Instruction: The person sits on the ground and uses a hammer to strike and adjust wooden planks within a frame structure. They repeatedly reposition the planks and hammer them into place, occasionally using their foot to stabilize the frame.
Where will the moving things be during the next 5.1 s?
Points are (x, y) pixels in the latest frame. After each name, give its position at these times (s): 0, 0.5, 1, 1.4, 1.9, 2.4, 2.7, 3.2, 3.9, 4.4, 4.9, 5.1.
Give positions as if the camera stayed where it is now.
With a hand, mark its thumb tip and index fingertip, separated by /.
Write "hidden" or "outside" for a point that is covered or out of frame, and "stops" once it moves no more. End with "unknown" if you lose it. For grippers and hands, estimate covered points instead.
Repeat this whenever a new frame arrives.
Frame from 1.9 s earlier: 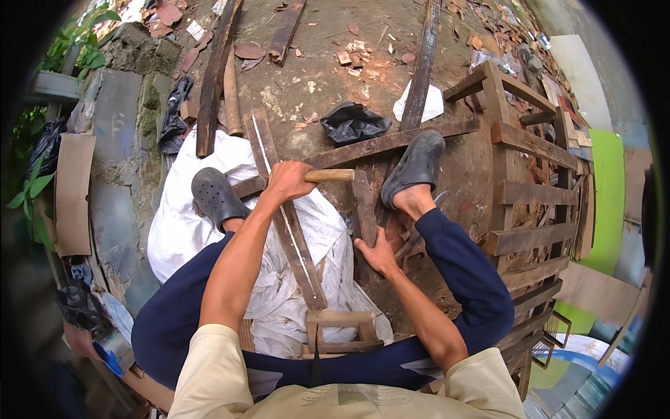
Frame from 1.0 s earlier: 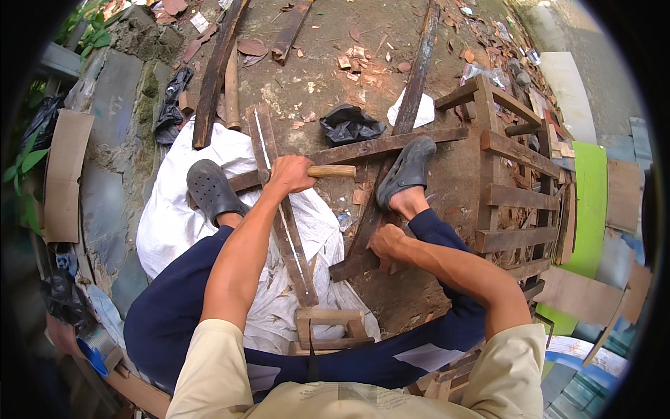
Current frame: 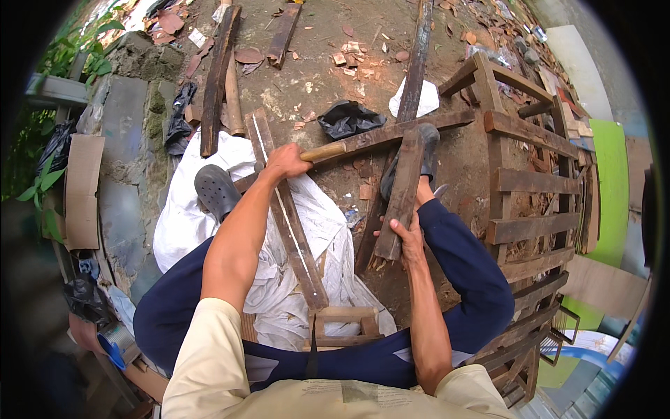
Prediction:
wooden-handled claw hammer: (311, 156) (302, 156) (302, 159) (300, 161) (300, 160) (298, 162) (295, 164) (295, 167) stops
short brown wooden plank: (401, 194) (410, 180) (395, 180) (393, 185) (429, 183) (413, 169) (369, 171) (415, 184) (376, 185) (351, 213) (347, 229) (347, 229)
left hand: (307, 165)/(301, 160) (303, 166)/(300, 160) (303, 168)/(302, 159) (300, 171)/(301, 161) (301, 169)/(300, 161) (301, 170)/(299, 163) (300, 170)/(298, 164) (296, 174)/(294, 168) (300, 174)/(299, 167) (287, 180)/(283, 166) (267, 168)/(252, 164) (266, 155)/(258, 166)
right hand: (390, 220)/(400, 205) (402, 194)/(414, 185) (379, 200)/(395, 188) (374, 199)/(383, 194) (414, 193)/(433, 192) (398, 188)/(418, 179) (358, 203)/(384, 184) (384, 200)/(409, 198) (359, 213)/(383, 198) (348, 248)/(372, 228) (304, 168)/(320, 143) (298, 172)/(329, 169)

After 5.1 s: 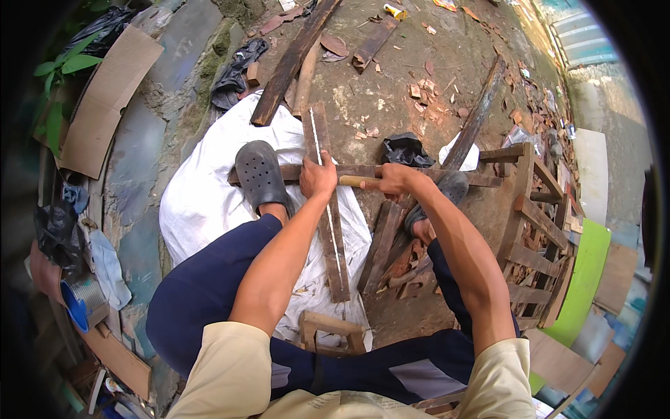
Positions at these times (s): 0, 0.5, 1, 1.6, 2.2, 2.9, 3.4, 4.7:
wooden-handled claw hammer: (358, 181) (354, 189) (354, 192) (349, 189) (346, 185) (461, 200) (453, 208) (449, 252)
wooden plank with white stripe: (327, 204) (313, 168) (354, 142) (388, 198) (366, 239) (329, 241) (351, 315) (340, 290)
left hand: (325, 152)/(307, 157) (322, 169)/(308, 164) (317, 173)/(305, 162) (315, 167)/(298, 157) (317, 212)/(311, 214) (338, 215)/(307, 204) (333, 241)/(297, 221) (348, 251)/(339, 232)
right hand: (359, 185)/(382, 191) (352, 190)/(381, 196) (348, 193)/(374, 201) (346, 191)/(366, 195) (338, 186)/(343, 212) (454, 223)/(463, 242) (449, 246)/(459, 240) (451, 287)/(467, 276)

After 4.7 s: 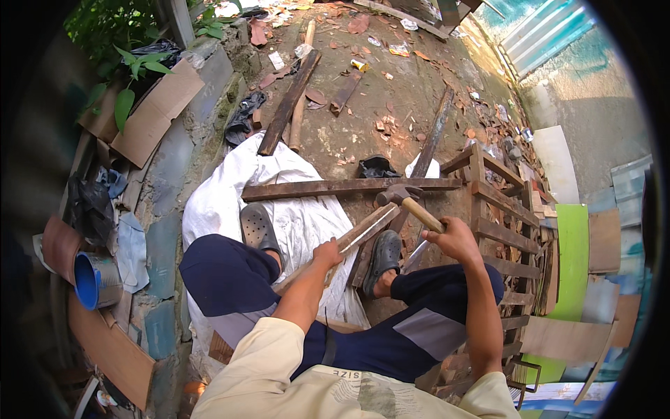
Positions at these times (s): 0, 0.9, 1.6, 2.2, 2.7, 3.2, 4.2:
wooden-handled claw hammer: (417, 211) (410, 194) (410, 244) (457, 142) (421, 139) (434, 113) (414, 85)
wooden plank with white stripe: (340, 247) (385, 162) (385, 162) (385, 162) hidden hidden hidden
long brown wooden beam: (352, 186) (360, 190) (355, 154) (356, 77) (399, 71) (400, 76) (391, 93)
left hand: (341, 255)/(332, 242) (317, 208)/(317, 193) (302, 183)/(286, 173) (255, 113)/(249, 102) (360, 79)/(356, 72) (376, 82)/(373, 78) (374, 97)/(373, 89)
right hand: (425, 234)/(437, 229) (417, 214)/(430, 214) (405, 254)/(415, 266) (450, 143)/(448, 165) (418, 135)/(419, 152) (430, 109)/(432, 122) (419, 88)/(424, 88)

